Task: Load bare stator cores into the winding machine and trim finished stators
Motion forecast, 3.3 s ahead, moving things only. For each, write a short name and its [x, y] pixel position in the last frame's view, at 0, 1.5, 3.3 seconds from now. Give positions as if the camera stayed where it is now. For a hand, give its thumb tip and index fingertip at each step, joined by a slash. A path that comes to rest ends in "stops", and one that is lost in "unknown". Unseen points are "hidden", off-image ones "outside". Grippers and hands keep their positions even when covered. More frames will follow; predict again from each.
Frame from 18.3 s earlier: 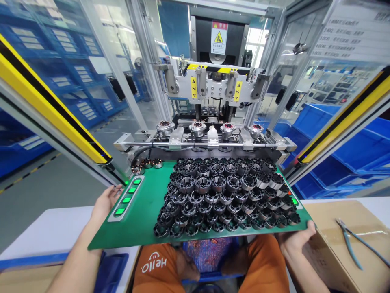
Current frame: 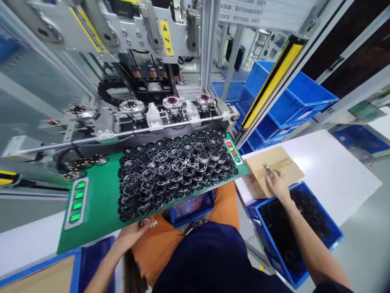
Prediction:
copper-wound stator: [78, 110] [90, 114] hidden
right hand: [268, 176]/[269, 172] [115, 107]/[128, 105] [205, 112]/[207, 110]

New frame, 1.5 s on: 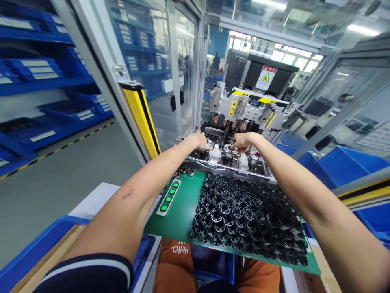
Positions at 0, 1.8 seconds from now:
left hand: [210, 150]/[205, 144] [262, 161]/[257, 156]
right hand: [229, 150]/[233, 150] [279, 172]/[279, 171]

